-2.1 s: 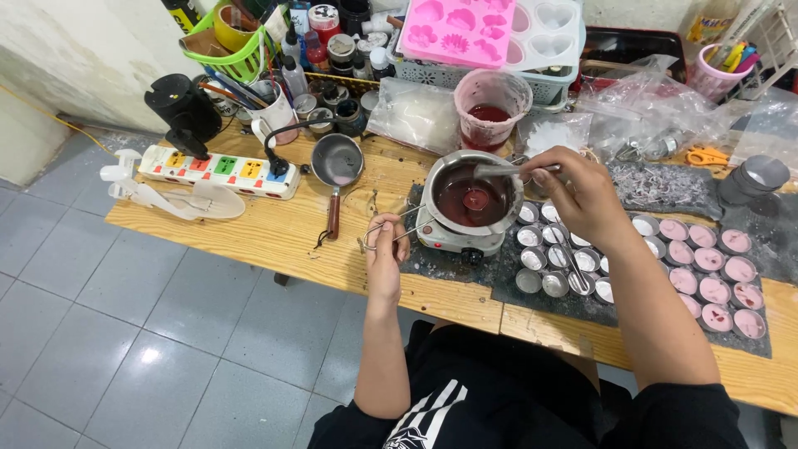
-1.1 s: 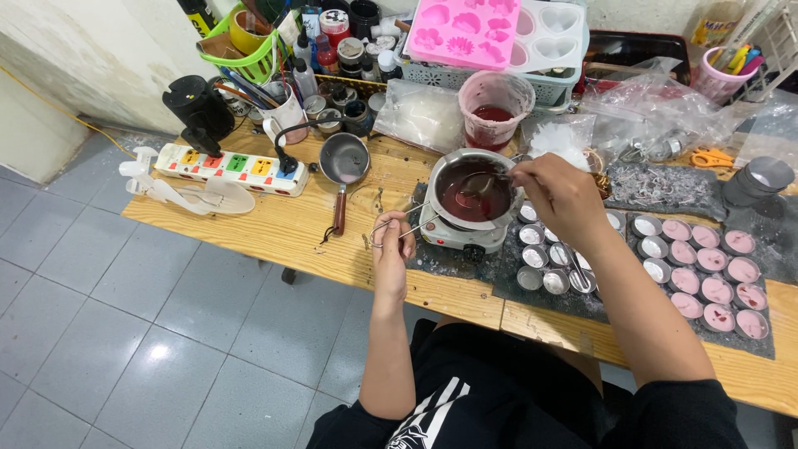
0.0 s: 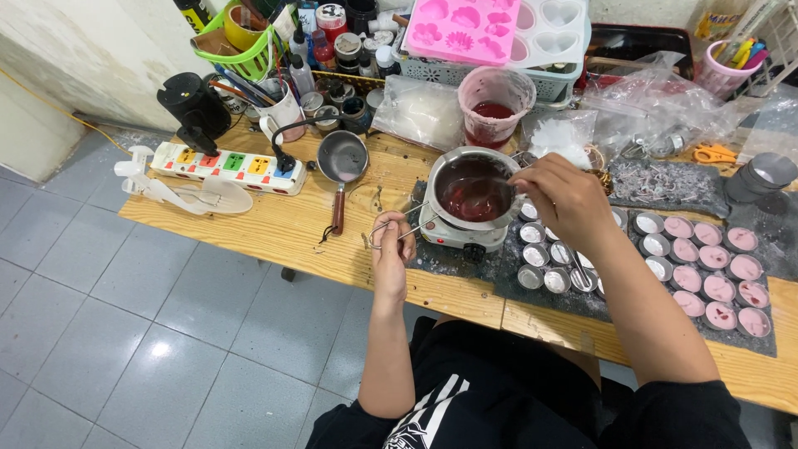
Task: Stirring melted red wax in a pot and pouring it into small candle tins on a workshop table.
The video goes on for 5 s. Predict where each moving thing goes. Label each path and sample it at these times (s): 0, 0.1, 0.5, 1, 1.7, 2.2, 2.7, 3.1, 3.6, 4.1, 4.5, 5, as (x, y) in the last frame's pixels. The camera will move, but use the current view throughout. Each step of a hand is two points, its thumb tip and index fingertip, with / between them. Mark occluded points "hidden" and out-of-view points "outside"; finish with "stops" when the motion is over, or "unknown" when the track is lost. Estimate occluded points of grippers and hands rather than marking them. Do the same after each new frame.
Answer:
metal spoon: (501, 183) (503, 173) (507, 185) (503, 167) (516, 186) (508, 159) (520, 183) (516, 181) (510, 175) (501, 178) (494, 192) (507, 194)
right hand: (516, 184)/(517, 179) (521, 176)/(524, 171) (528, 169)/(525, 173) (536, 157)/(527, 159) (563, 144)/(546, 159) (539, 161)/(533, 159) (552, 149)/(542, 161) (531, 169)/(535, 174) (558, 143)/(541, 156) (535, 166)/(529, 173) (518, 192)/(517, 194) (528, 176)/(528, 181)

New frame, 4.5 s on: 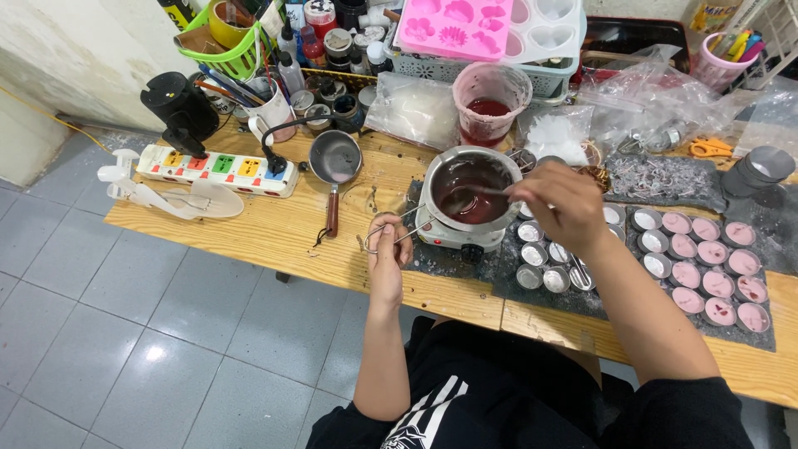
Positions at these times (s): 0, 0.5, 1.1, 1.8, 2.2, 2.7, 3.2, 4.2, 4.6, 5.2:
metal spoon: (489, 191) (502, 192) (497, 174) (506, 165) (505, 176) (507, 168) (510, 164) (506, 171) (509, 186) (509, 218)
right hand: (513, 190)/(512, 192) (523, 174)/(523, 178) (521, 174)/(516, 170) (526, 171)/(522, 164) (530, 155)/(520, 161) (553, 144)/(542, 149) (553, 144)/(543, 147) (529, 167)/(526, 166) (524, 180)/(524, 177) (574, 244)/(596, 246)

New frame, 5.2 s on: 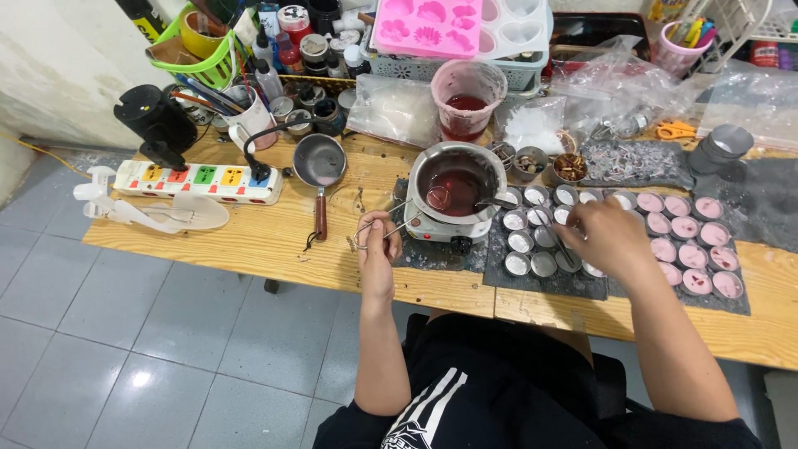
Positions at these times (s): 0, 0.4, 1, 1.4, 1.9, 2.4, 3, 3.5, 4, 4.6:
metal tweezers: (556, 237) (564, 179) (463, 194) (465, 184) (500, 158) (622, 134) (685, 169) (647, 162) (464, 192) (494, 160)
small aluminium candle tin: (438, 197) (438, 197) (438, 197) (438, 197) (438, 197) (438, 197) (438, 197) (438, 197) (438, 197) (461, 189)
small candle wick with metal base: hidden hidden hidden (454, 196) (480, 161) (589, 139) hidden hidden hidden hidden
right hand: (556, 230)/(577, 231) (570, 198)/(576, 191) (490, 189)/(468, 180) (500, 175)/(476, 171) (539, 167)/(513, 158) (641, 140)/(642, 150) (691, 178)/(691, 181) (661, 164)/(663, 162) (476, 193)/(474, 185) (509, 164)/(510, 158)

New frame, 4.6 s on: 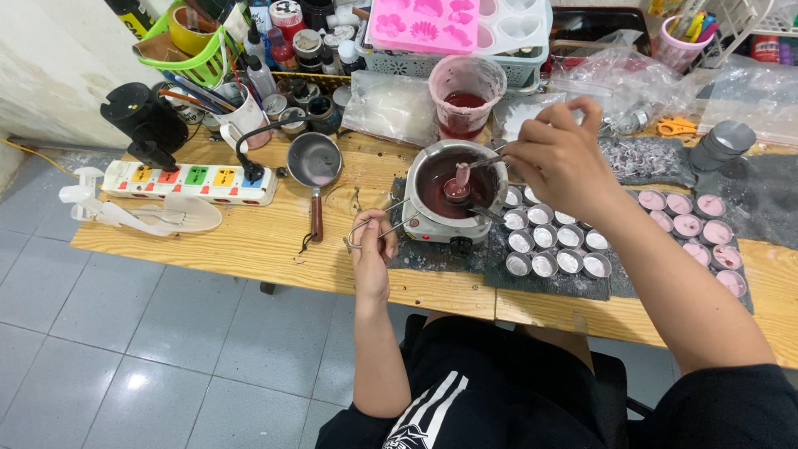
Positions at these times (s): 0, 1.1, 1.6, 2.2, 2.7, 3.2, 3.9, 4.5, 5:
metal tweezers: (491, 160) (468, 167) (530, 189) (538, 196) (582, 185) (684, 250) (697, 196) (662, 151) (501, 162)
small aluminium candle tin: (458, 188) (452, 183) (492, 192) (491, 188) (528, 168) (641, 260) (641, 253) stops
candle tin with pink wax: (651, 201) (651, 201) (651, 201) (651, 201) (651, 201) (651, 201) (651, 197) (599, 146) (463, 178)
right hand: (506, 164)/(507, 157) (487, 169)/(487, 164) (549, 192)/(552, 188) (553, 198)/(556, 195) (588, 190)/(591, 188) (696, 253)/(691, 246) (707, 200)/(710, 203) (674, 168)/(675, 164) (512, 166)/(514, 161)

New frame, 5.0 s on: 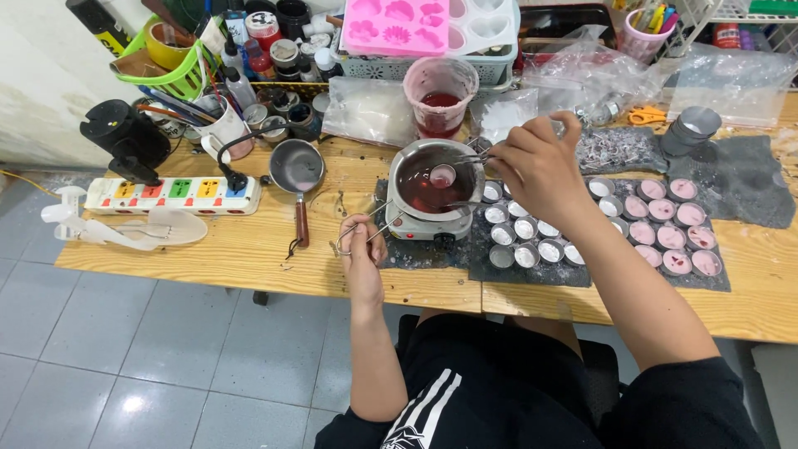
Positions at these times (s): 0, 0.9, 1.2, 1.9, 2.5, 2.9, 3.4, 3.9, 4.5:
metal spoon: (465, 203) (465, 203) (465, 203) (469, 178) (465, 146) (468, 170) (468, 155) (460, 154) (459, 159)
metal tweezers: (475, 157) (551, 226) (541, 226) stops
left hand: (361, 225)/(368, 220) (359, 225)/(367, 220) (356, 224)/(368, 220) (337, 210)/(356, 213) (339, 207)/(356, 210) stops
right hand: (491, 162)/(493, 157) (543, 233)/(544, 219) (499, 218)/(503, 177) (479, 151)/(479, 155) (502, 122)/(488, 130) (486, 153)/(484, 158) (500, 126)/(486, 136) (476, 148)/(472, 148) (491, 127)/(478, 139)

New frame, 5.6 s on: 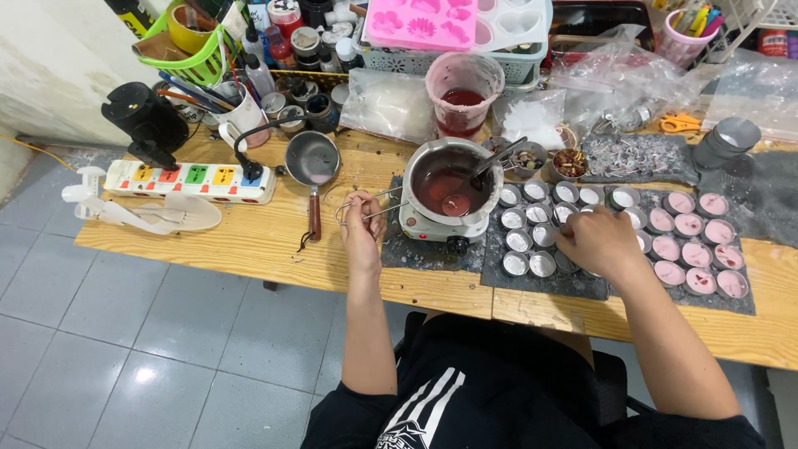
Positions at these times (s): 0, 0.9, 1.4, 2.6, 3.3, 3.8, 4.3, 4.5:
metal tweezers: (556, 228) (451, 182) (448, 182) (454, 172) (496, 148) (666, 131) (663, 152) (647, 142)
small candle wick with metal base: hidden hidden hidden (439, 178) (479, 153) (613, 124) (623, 152) (616, 141)
right hand: (552, 239)/(573, 241) (470, 182)/(474, 176) (470, 181)/(471, 174) (470, 177)/(471, 171) (520, 148)/(526, 145) (684, 144)/(688, 149) (665, 156)/(671, 162) (647, 142)/(651, 148)

